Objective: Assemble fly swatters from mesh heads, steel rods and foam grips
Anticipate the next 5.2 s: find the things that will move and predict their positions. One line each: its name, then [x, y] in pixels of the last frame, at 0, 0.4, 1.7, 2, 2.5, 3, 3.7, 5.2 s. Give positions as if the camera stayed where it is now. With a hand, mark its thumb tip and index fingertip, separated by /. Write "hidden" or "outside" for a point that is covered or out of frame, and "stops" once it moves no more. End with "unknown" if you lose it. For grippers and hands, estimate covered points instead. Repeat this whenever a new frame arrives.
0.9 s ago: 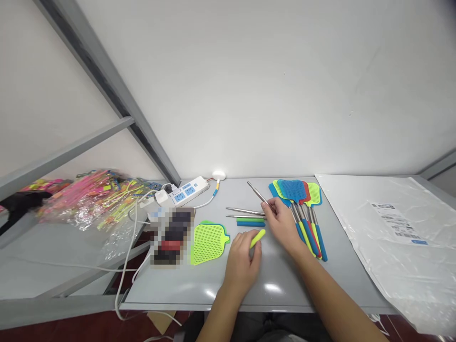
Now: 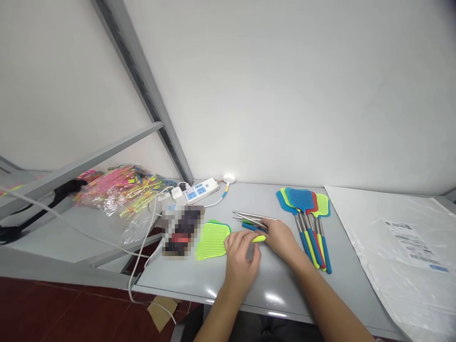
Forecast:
neon yellow foam grip: [257, 239] [257, 239] [249, 309] outside outside outside outside [183, 295]
telescopic steel rod: [254, 223] [257, 212] [366, 311] outside outside outside outside [194, 256]
blue foam grip: [252, 228] [254, 215] [256, 230] stops
left hand: [254, 245]/[261, 237] [256, 244]/[262, 238] [251, 317]/[253, 296] outside outside outside outside [188, 276]/[196, 271]
right hand: [258, 230]/[259, 230] [260, 221]/[261, 221] [354, 299]/[324, 297] outside outside outside outside [209, 258]/[209, 242]

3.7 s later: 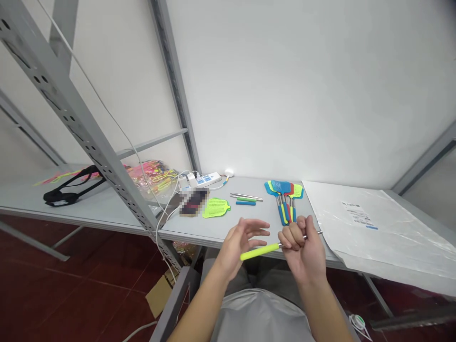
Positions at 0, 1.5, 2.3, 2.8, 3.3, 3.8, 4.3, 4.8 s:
neon yellow foam grip: [259, 251] [194, 227] [216, 232] [232, 235] [236, 239] [234, 240] [238, 242] [240, 241]
telescopic steel rod: [296, 242] [202, 209] [232, 219] [250, 226] [259, 229] [257, 229] [261, 232] [262, 233]
neon yellow mesh swatter head: [216, 208] [215, 210] [260, 198] [283, 208] [295, 211] [293, 212] [298, 209] [299, 216]
left hand: [247, 220]/[266, 226] [198, 216]/[202, 219] [224, 226]/[227, 226] [240, 232]/[244, 231] [246, 236]/[249, 235] [245, 236]/[249, 236] [249, 239]/[253, 238] [250, 238]/[255, 241]
right hand: [307, 215]/[301, 229] [211, 217]/[211, 209] [266, 196]/[271, 192] [292, 212]/[295, 205] [305, 216]/[306, 209] [303, 217]/[303, 213] [287, 220]/[292, 210] [287, 222]/[285, 218]

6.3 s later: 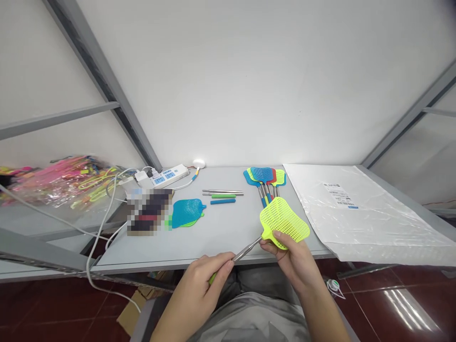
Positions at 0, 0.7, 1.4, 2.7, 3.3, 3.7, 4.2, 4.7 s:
neon yellow foam grip: [217, 274] [213, 278] [229, 279] [167, 265] [186, 242] [158, 279] [47, 303] [5, 313]
telescopic steel rod: [247, 249] [244, 255] [255, 255] [258, 244] [271, 245] [255, 257] [256, 248] [259, 247]
neon yellow mesh swatter head: [284, 223] [284, 227] [292, 223] [358, 233] [373, 262] [354, 250] [423, 245] [445, 246]
left hand: [230, 265]/[239, 256] [230, 271]/[237, 266] [242, 271]/[248, 272] [214, 256]/[218, 253] [252, 268]/[259, 271] [219, 252]/[214, 277] [158, 254]/[149, 291] [123, 257]/[121, 293]
right hand: [276, 230]/[272, 227] [271, 239]/[268, 230] [269, 241]/[262, 239] [286, 232]/[280, 234] [276, 239]/[272, 243] [265, 246]/[259, 252] [336, 225]/[328, 227] [364, 223]/[370, 226]

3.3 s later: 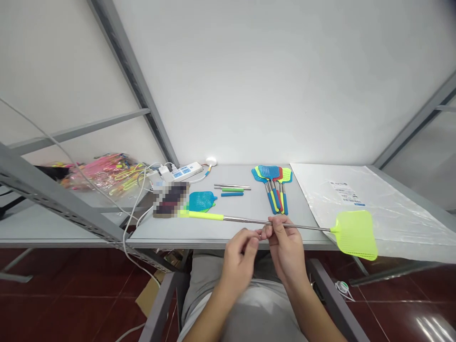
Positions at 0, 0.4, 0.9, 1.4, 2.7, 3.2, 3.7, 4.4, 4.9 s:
neon yellow foam grip: [202, 216] [181, 240] [114, 239] [93, 239] [115, 241] [104, 237] [123, 247] [139, 242] [126, 250]
telescopic steel rod: [271, 223] [257, 232] [258, 222] [260, 222] [267, 220] [258, 224] [260, 228] [241, 226] [234, 229]
neon yellow mesh swatter head: [356, 234] [341, 224] [388, 211] [405, 211] [420, 199] [411, 208] [400, 211] [341, 209] [336, 211]
left hand: [254, 240]/[260, 246] [227, 226]/[223, 247] [181, 221]/[174, 248] [156, 221]/[156, 245] [152, 224]/[157, 245] [138, 225]/[142, 240] [122, 233]/[133, 245] [147, 228]/[147, 238] [114, 238]/[121, 253]
right hand: [275, 218]/[272, 223] [265, 223]/[261, 229] [329, 207]/[323, 211] [358, 209]/[363, 212] [328, 206]/[320, 211] [355, 206]/[348, 211] [350, 207]/[343, 214] [331, 204]/[316, 208] [330, 207]/[328, 209]

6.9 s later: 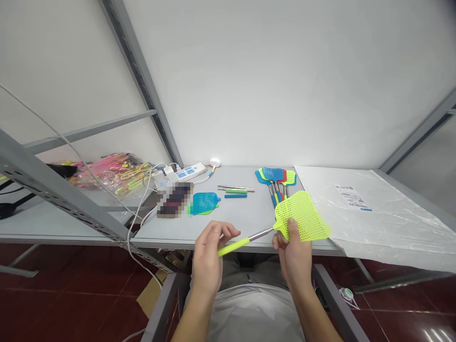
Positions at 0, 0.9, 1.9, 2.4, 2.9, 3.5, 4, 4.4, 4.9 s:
neon yellow foam grip: [234, 246] [271, 211] [283, 203] [285, 199] stops
telescopic steel rod: [261, 234] [280, 203] [284, 189] stops
neon yellow mesh swatter head: [301, 218] [297, 180] [282, 175] stops
left hand: [218, 224]/[227, 239] [277, 207]/[270, 216] [286, 187]/[282, 195] [276, 192]/[277, 190] [281, 207]/[281, 193] [273, 199]/[273, 191] [244, 198]/[239, 186] [246, 206]/[248, 197] [245, 207]/[247, 199]
right hand: [291, 218]/[290, 220] [284, 198]/[283, 194] [289, 196]/[286, 195] [287, 197]/[285, 196] [286, 198]/[283, 195] [290, 192]/[286, 192] [253, 186]/[248, 189] [246, 181]/[244, 184] [237, 187]/[239, 182]

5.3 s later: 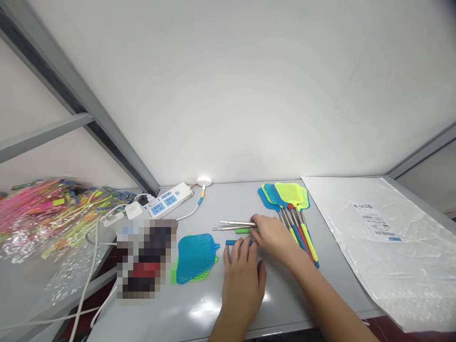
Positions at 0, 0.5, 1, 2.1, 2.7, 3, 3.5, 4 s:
telescopic steel rod: [243, 223] [245, 235] [241, 244] [265, 278] [280, 261] [270, 264] [281, 291] [341, 264]
green foam grip: [246, 231] [246, 231] [250, 236] [253, 262] [271, 261] [267, 251] [264, 266] [271, 282]
blue foam grip: [240, 242] [240, 242] [238, 251] [238, 262] [238, 262] [242, 265] [237, 256] [237, 256]
left hand: [259, 261]/[259, 243] [258, 257]/[260, 243] [257, 268]/[256, 247] [256, 280]/[256, 261] [240, 276]/[244, 265] [233, 267]/[236, 258] [266, 271]/[268, 257] [263, 287]/[271, 272]
right hand: [255, 225]/[253, 224] [260, 233]/[257, 236] [255, 238]/[253, 235] [255, 268]/[254, 261] [267, 250]/[266, 252] [262, 250]/[263, 252] [264, 259]/[258, 258] [303, 245]/[290, 266]

